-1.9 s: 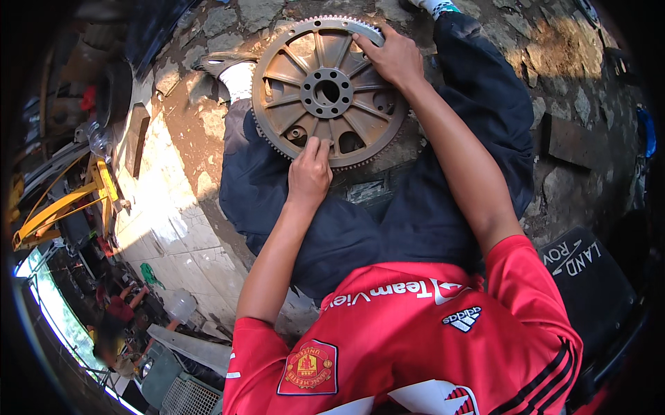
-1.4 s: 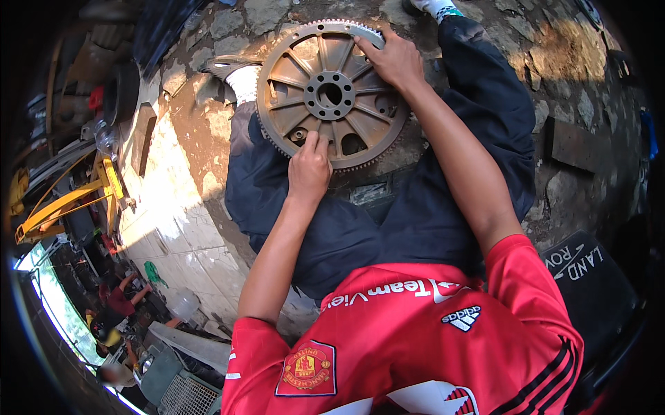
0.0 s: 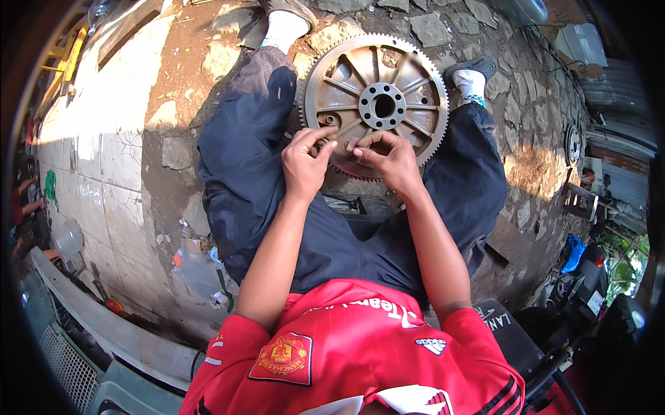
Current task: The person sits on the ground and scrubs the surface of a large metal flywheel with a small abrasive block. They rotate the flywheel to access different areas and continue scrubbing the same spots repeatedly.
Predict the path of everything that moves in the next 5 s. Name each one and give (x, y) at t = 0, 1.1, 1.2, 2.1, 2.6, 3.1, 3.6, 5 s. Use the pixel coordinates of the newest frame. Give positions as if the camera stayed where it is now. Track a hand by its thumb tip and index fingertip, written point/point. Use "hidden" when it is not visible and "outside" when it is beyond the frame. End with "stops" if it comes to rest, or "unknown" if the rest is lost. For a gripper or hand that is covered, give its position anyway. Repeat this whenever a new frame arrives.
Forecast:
left hand: (325, 140)/(327, 127) (302, 114)/(313, 111) (303, 113)/(315, 111) (302, 115)/(317, 114) (302, 113)/(314, 112) stops

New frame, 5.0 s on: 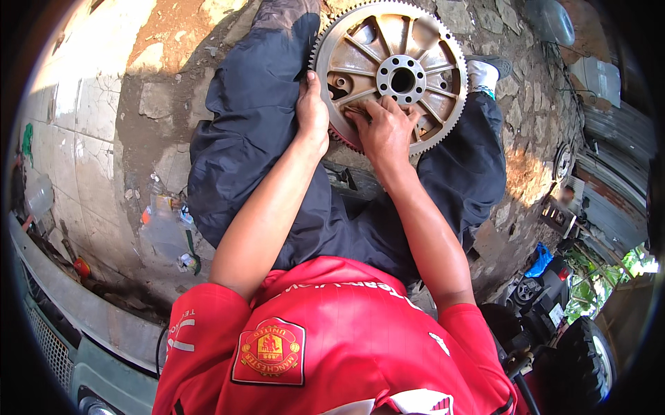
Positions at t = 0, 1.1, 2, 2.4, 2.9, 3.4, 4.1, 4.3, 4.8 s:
small brown abrasive block: (352, 109) (361, 117) (366, 107) (376, 101) (375, 100) (375, 98) (350, 107) (355, 105) (375, 105)
right hand: (356, 116)/(362, 112) (363, 121)/(363, 114) (361, 108)/(372, 107) (362, 103)/(374, 102) (360, 103)/(372, 101) (362, 102)/(374, 101) (348, 107)/(361, 103) (347, 107)/(359, 104) (368, 107)/(379, 101)

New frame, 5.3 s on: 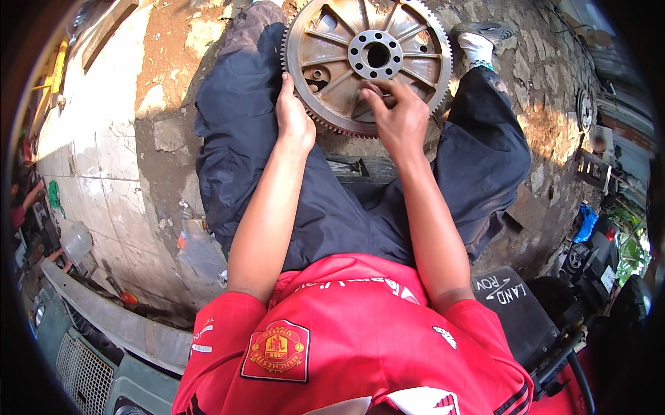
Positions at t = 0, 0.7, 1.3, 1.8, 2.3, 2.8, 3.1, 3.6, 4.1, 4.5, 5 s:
small brown abrasive block: (366, 88) (327, 97) (324, 98) (329, 102) (332, 103) (323, 102) (324, 103) (340, 110) (339, 110) (377, 106) (376, 95)
left hand: (282, 75)/(304, 67) (281, 76)/(303, 69) (281, 76)/(303, 73) (282, 81)/(302, 75) (283, 78)/(303, 73) (280, 83)/(303, 77) (282, 82)/(302, 76) (282, 82)/(302, 75) (284, 78)/(304, 73) (292, 80)/(286, 78) (324, 95)/(308, 86)
right hand: (366, 92)/(373, 82) (329, 100)/(334, 94) (328, 106)/(330, 99) (330, 108)/(333, 103) (331, 107)/(334, 101) (326, 109)/(329, 100) (329, 110)/(333, 102) (339, 114)/(342, 113) (347, 113)/(351, 110) (376, 111)/(382, 104) (372, 101)/(379, 89)

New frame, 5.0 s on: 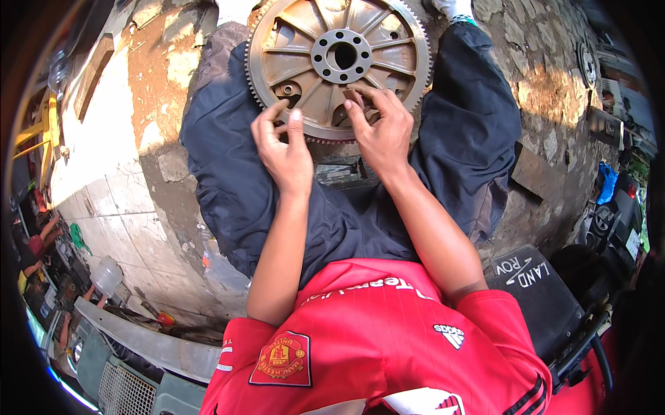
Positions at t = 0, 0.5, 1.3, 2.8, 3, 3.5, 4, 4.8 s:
small brown abrasive block: (352, 98) (349, 89) (338, 111) (337, 112) (355, 99) (343, 110) (318, 162) (333, 148)
left hand: (298, 110)/(283, 104) (260, 94)/(277, 85) (265, 93)/(282, 86) (262, 94)/(279, 88) (264, 93)/(281, 88) (250, 102)/(277, 87) (251, 104)/(278, 90) (268, 113)/(311, 101)
right hand: (349, 104)/(354, 90) (346, 97)/(347, 82) (341, 109)/(341, 103) (341, 115)/(338, 110) (353, 104)/(356, 96) (340, 121)/(350, 110) (318, 145)/(312, 155) (344, 132)/(331, 121)

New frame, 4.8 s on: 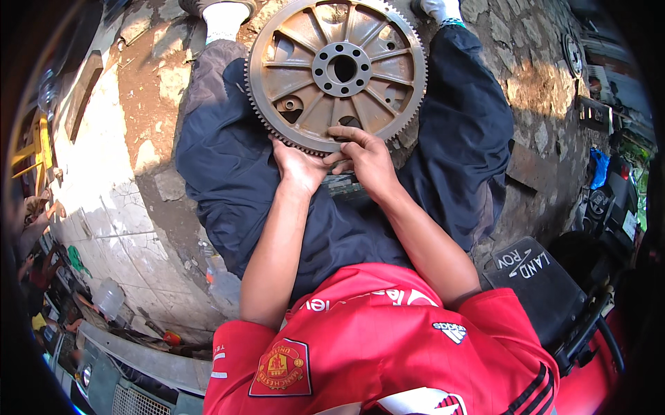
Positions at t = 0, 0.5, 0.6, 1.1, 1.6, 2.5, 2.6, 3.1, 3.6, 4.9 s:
small brown abrasive block: (335, 159) (339, 127) (341, 126) (341, 128) (343, 126) (342, 132) hidden hidden hidden hidden
left hand: (266, 127)/(308, 113) (273, 115)/(316, 99) (272, 113)/(314, 98) (276, 110)/(314, 96) (275, 110)/(305, 94) (274, 115)/(299, 98) (275, 115)/(299, 98) (277, 117)/(296, 99) (281, 118)/(296, 101) (282, 116)/(301, 98)
right hand: (345, 142)/(330, 132) (344, 131)/(347, 124) (347, 133)/(349, 126) (333, 131)/(342, 126) (337, 128)/(349, 128) (333, 129)/(346, 139) (334, 130)/(347, 142) (338, 128)/(344, 136) (338, 128)/(345, 138) (337, 132)/(340, 141)

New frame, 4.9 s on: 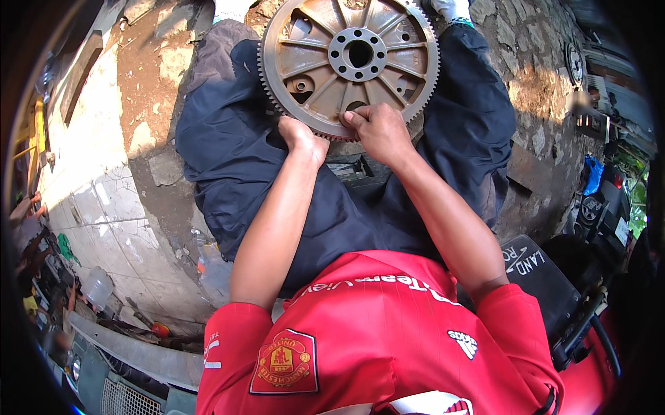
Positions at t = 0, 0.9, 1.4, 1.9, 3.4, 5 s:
small brown abrasive block: hidden hidden hidden (397, 101) (377, 110) (376, 121)
right hand: (344, 121)/(346, 131) (345, 118)/(349, 126) (346, 120)/(348, 131) (401, 104)/(397, 99) (379, 112)/(381, 105) (371, 119)/(384, 121)

